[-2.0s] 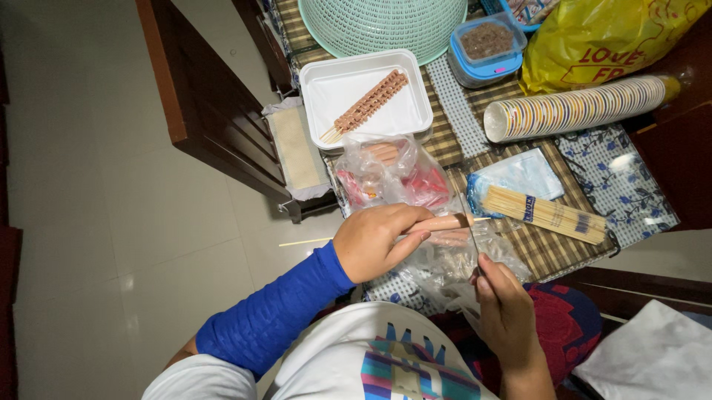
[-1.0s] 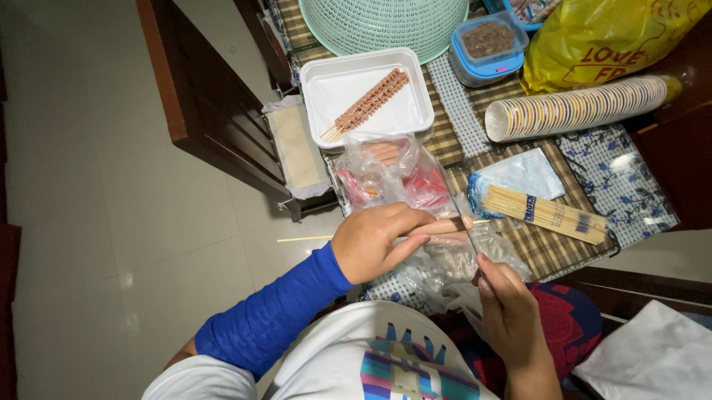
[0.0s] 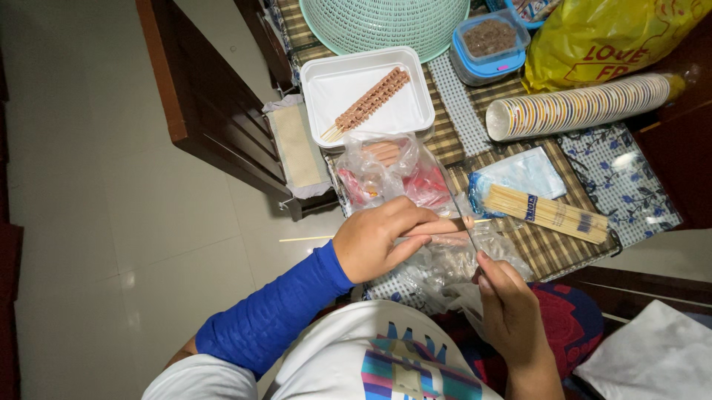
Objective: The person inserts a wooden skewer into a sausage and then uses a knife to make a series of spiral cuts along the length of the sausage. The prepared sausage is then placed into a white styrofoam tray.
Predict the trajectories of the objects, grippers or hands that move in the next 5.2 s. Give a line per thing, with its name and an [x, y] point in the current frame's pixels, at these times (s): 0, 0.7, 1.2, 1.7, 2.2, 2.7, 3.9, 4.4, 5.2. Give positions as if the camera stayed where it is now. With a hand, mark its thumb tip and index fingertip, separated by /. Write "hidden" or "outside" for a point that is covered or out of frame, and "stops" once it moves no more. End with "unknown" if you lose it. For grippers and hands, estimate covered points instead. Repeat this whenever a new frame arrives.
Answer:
left hand: [426, 239]/[443, 220] [424, 238]/[429, 223] stops
right hand: [483, 280]/[478, 254] [480, 281]/[478, 255] [481, 281]/[496, 255] [476, 279]/[491, 256] [477, 276]/[488, 256] stops

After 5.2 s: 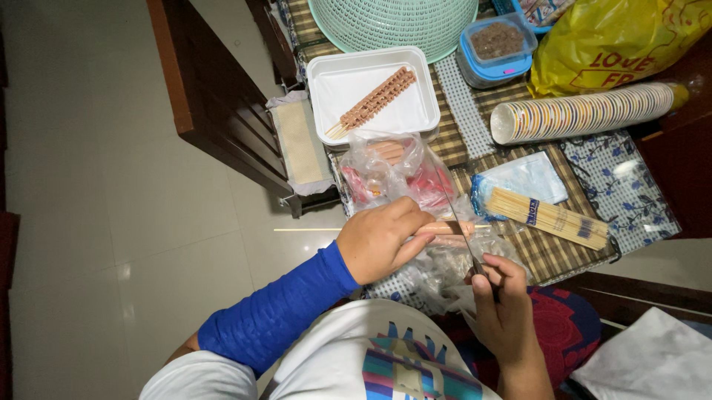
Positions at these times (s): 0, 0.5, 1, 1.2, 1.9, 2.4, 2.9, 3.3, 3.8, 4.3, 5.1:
pink sausage on a wooden skewer: [432, 228] [433, 228] [434, 228] [435, 231] [437, 235] [438, 235] [438, 232] [439, 233] [439, 236] stops
left hand: [431, 239]/[432, 224] [429, 240]/[433, 220] [431, 236]/[439, 222] [433, 242]/[440, 226] [435, 245]/[436, 230] [437, 244]/[439, 230] [431, 244]/[435, 227] [431, 244]/[435, 227] [436, 247]/[439, 232] [436, 246]/[439, 229] [440, 248]/[442, 234]

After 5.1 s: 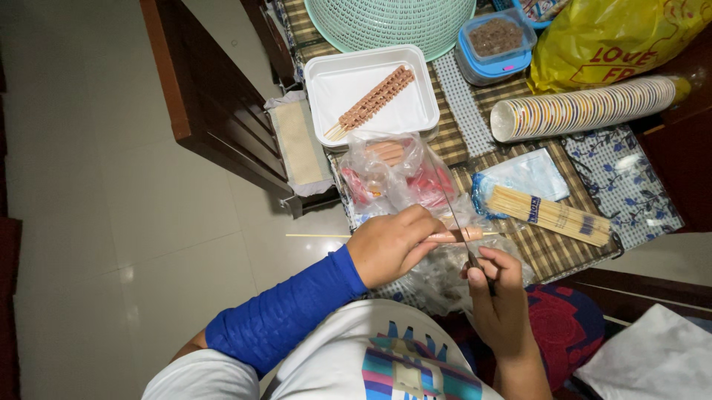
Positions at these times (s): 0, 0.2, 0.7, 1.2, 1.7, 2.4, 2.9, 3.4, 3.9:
left hand: [438, 247]/[440, 233] [438, 245]/[438, 232] [435, 241]/[445, 223] [438, 236]/[441, 224] [435, 242]/[442, 217] [434, 242]/[443, 224] stops
right hand: [473, 273]/[483, 252] [474, 273]/[484, 251] [475, 273]/[485, 251] [473, 270]/[482, 249] [474, 271]/[481, 250] [474, 270]/[478, 253] [469, 270]/[460, 271] stops

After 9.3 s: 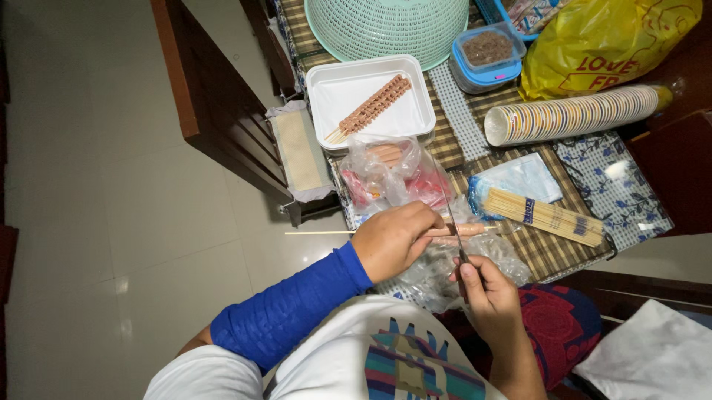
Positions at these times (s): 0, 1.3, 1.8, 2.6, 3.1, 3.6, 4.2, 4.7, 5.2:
pink sausage on a wooden skewer: [443, 231] [442, 229] [442, 231] [448, 231] [453, 234] [453, 229] stops
right hand: [464, 267]/[454, 265] [463, 267]/[454, 264] [464, 268]/[455, 265] [467, 268]/[459, 263] [468, 268]/[461, 264] [469, 268]/[461, 266] [473, 277]/[464, 278] stops

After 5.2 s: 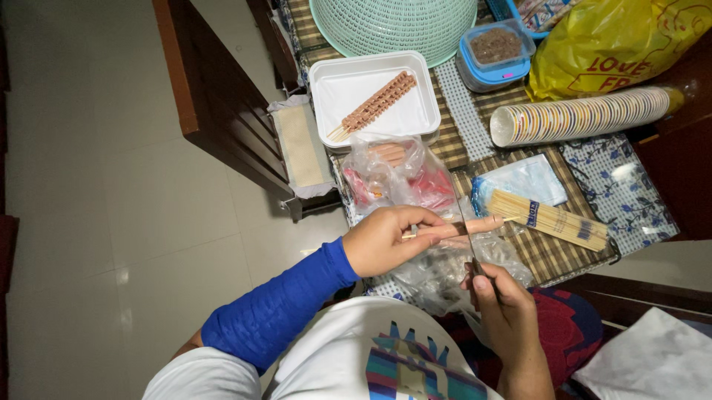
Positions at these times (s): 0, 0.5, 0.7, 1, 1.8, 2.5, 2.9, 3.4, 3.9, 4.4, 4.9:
left hand: [431, 240]/[439, 227] [422, 222]/[441, 231] [421, 223]/[434, 236] [422, 227]/[434, 230] [432, 248]/[440, 226] [432, 246]/[436, 232] [434, 246]/[435, 233] [440, 246]/[434, 236] [433, 240]/[435, 231] stops

